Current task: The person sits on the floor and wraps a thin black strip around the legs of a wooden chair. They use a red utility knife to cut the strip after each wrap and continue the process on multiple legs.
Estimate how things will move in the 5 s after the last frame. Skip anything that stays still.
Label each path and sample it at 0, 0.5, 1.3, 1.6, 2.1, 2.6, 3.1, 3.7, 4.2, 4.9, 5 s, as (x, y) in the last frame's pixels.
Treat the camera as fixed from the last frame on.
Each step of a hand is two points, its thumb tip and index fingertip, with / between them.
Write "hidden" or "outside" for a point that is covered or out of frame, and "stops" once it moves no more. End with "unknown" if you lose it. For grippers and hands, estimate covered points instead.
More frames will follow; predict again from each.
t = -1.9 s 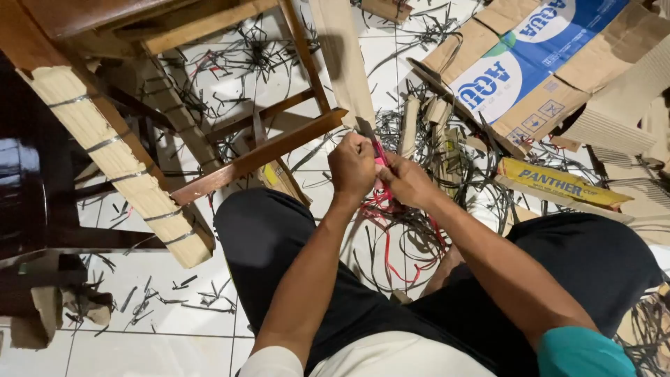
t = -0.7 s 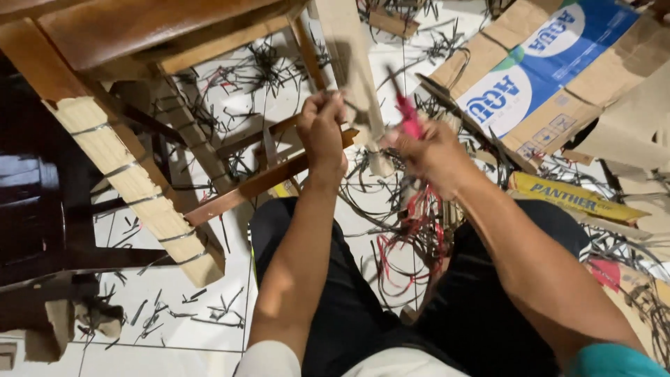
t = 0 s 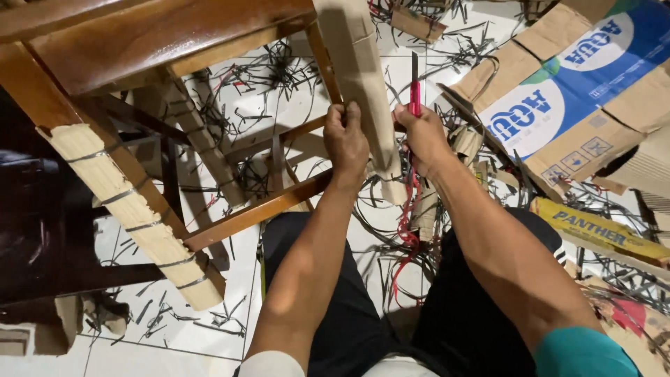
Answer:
red utility knife: (415, 96) (412, 97) (398, 103) (391, 103) (398, 103) (406, 114) (407, 125) (407, 124) (431, 114) (451, 101) (451, 102)
thin black strip: (408, 157) (403, 151) (368, 142) (370, 146) (365, 136) (350, 109) (380, 128) (382, 130) (396, 116) (404, 104) (412, 105)
left hand: (354, 104)/(357, 118) (362, 138)/(356, 131) (365, 144)/(365, 140) (367, 143)/(372, 143) (364, 149)/(358, 148) (363, 137)/(361, 142) (378, 129)/(376, 132) (390, 136)/(394, 123) (377, 115)/(382, 128) (401, 123)/(403, 123) (411, 130)/(410, 128)
right hand: (396, 109)/(392, 119) (395, 109)/(393, 124) (376, 113)/(380, 121) (370, 118)/(378, 126) (393, 118)/(390, 125) (392, 123)/(400, 137) (391, 135)/(398, 145) (385, 140)/(386, 142) (402, 128)/(400, 128) (422, 109)/(414, 106) (416, 108)/(414, 105)

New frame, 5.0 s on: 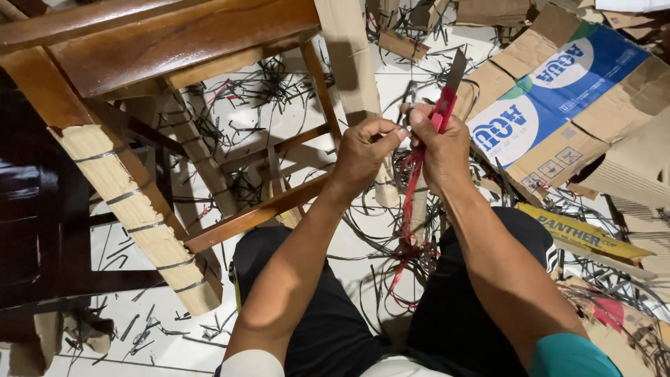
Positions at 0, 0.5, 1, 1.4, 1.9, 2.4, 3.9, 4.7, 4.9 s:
red utility knife: (443, 107) (413, 135) (409, 136) (423, 119) (427, 115) (425, 117) (422, 116) stops
thin black strip: (407, 110) (386, 127) (372, 127) (384, 105) (389, 110) (394, 118) (384, 121) (386, 116) (386, 115)
left hand: (407, 132)/(406, 130) (386, 104)/(391, 104) (373, 101)/(371, 104) (368, 106)/(377, 111) (402, 135)/(398, 132) (396, 133)/(394, 135) (388, 130)/(372, 114) (412, 127)/(401, 128) (402, 124)/(397, 130)
right hand: (411, 112)/(409, 110) (391, 154)/(393, 156) (388, 157)/(389, 156) (398, 145)/(401, 137) (392, 145)/(401, 124) (401, 148)/(403, 126) (407, 133)/(404, 135) stops

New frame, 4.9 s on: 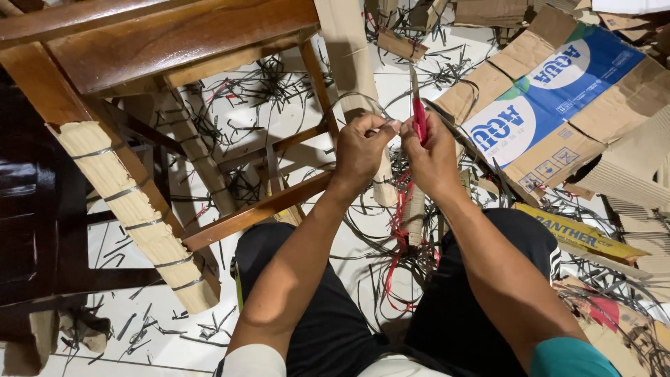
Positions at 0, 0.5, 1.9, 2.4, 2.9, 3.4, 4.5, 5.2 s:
red utility knife: (419, 116) (415, 118) (441, 120) (436, 129) (449, 125) (481, 115) (527, 112) (440, 122)
thin black strip: (385, 113) (386, 117) (409, 101) (394, 118) (398, 117) (410, 110) (453, 129) (411, 135)
left hand: (402, 122)/(397, 128) (370, 107)/(374, 103) (412, 119)/(394, 128) (344, 78)/(359, 69) (365, 84)/(345, 64) (354, 79)/(354, 81) (420, 124)/(424, 131) (411, 137)/(410, 144)
right hand: (409, 134)/(407, 130) (406, 141)/(401, 138) (426, 136)/(428, 140) (427, 151)/(426, 155) (435, 151)/(435, 153) (465, 129)/(466, 141) (506, 115)/(501, 121) (417, 141)/(419, 139)

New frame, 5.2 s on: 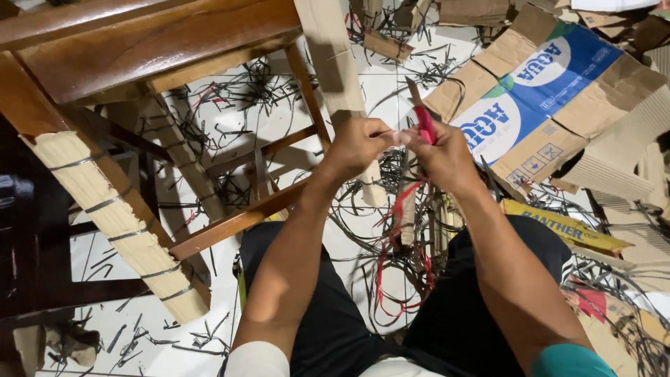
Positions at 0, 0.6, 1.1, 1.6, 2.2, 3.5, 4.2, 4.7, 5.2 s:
red utility knife: (424, 123) (430, 91) (377, 100) (370, 106) (391, 108) (393, 124) (375, 123) (384, 113) (388, 128)
thin black strip: (396, 136) (385, 144) (331, 129) (328, 125) (328, 121) (359, 121) (358, 119) (356, 125) (363, 128)
left hand: (395, 138)/(395, 145) (319, 128)/(328, 133) (338, 104)/(349, 103) (318, 129)/(326, 128) (345, 127)/(352, 136) (365, 126)/(364, 144) (360, 127)/(366, 131) (354, 137)/(354, 134) (356, 119)/(360, 128)
right hand: (402, 142)/(404, 140) (403, 99)/(410, 112) (362, 108)/(365, 121) (348, 115)/(361, 115) (375, 119)/(378, 132) (385, 127)/(380, 121) (358, 137)/(348, 128) (364, 117)/(363, 129) (375, 147)/(373, 149)

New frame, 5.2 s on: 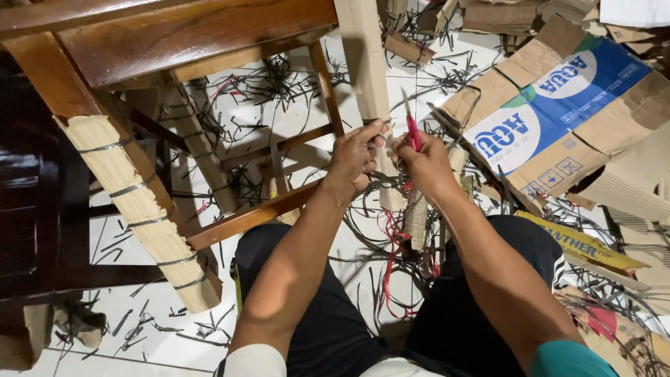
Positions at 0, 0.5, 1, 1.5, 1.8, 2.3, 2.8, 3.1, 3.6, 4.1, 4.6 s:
red utility knife: (412, 132) (412, 126) (412, 119) (401, 120) (409, 114) (421, 112) (422, 111) (438, 110) (425, 116) (436, 97) (434, 112)
thin black strip: (386, 130) (383, 127) (374, 115) (373, 122) (380, 121) (380, 123) (376, 124) (381, 123) (382, 117) (380, 122) (378, 123)
left hand: (381, 121)/(384, 131) (372, 126)/(365, 129) (368, 121)/(354, 109) (371, 130)/(356, 108) (374, 124)/(355, 103) (367, 125)/(361, 125) (361, 130)/(359, 135) (356, 130)/(352, 144) (401, 129)/(405, 145) (361, 104)/(361, 124) (366, 133)/(365, 133)
right hand: (398, 150)/(395, 152) (399, 143)/(393, 119) (395, 128)/(391, 108) (381, 123)/(380, 126) (396, 115)/(401, 125) (401, 124)/(403, 129) (398, 123)/(402, 133) (418, 116)/(418, 126) (413, 111)/(407, 119) (413, 106)/(413, 113) (410, 118)/(411, 128)

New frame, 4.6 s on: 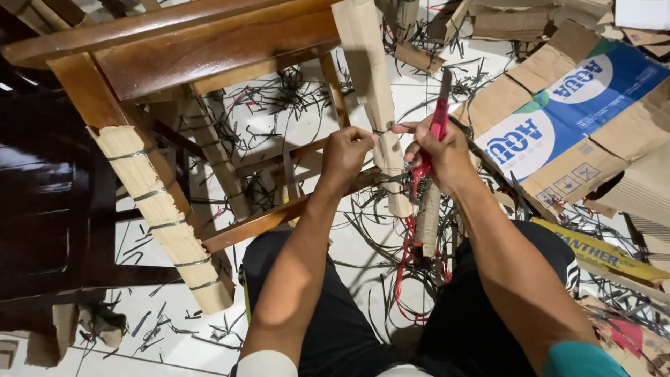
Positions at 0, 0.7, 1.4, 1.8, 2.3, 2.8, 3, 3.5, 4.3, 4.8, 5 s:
red utility knife: (440, 118) (392, 151) (406, 139) (419, 126) (413, 125) (427, 125) (439, 122) (419, 129) (412, 136) (511, 112) (568, 114)
thin black strip: (385, 130) (376, 135) (374, 132) (381, 131) (384, 128) (384, 130) (389, 131) (386, 131) (383, 145) (410, 153) (429, 179)
left hand: (374, 139)/(374, 140) (380, 146)/(381, 155) (371, 138)/(370, 135) (379, 144)/(375, 126) (381, 139)/(373, 124) (362, 128)/(360, 134) (358, 135)/(357, 142) (359, 143)/(361, 145) (392, 147)/(389, 148) (346, 126)/(354, 144) (377, 188)/(374, 198)
right hand: (416, 125)/(418, 134) (378, 158)/(381, 153) (387, 146)/(383, 143) (393, 141)/(400, 127) (390, 136)/(398, 123) (407, 130)/(407, 138) (422, 124)/(422, 134) (422, 141)/(419, 150) (393, 141)/(398, 150) (493, 106)/(483, 120) (550, 103)/(545, 112)

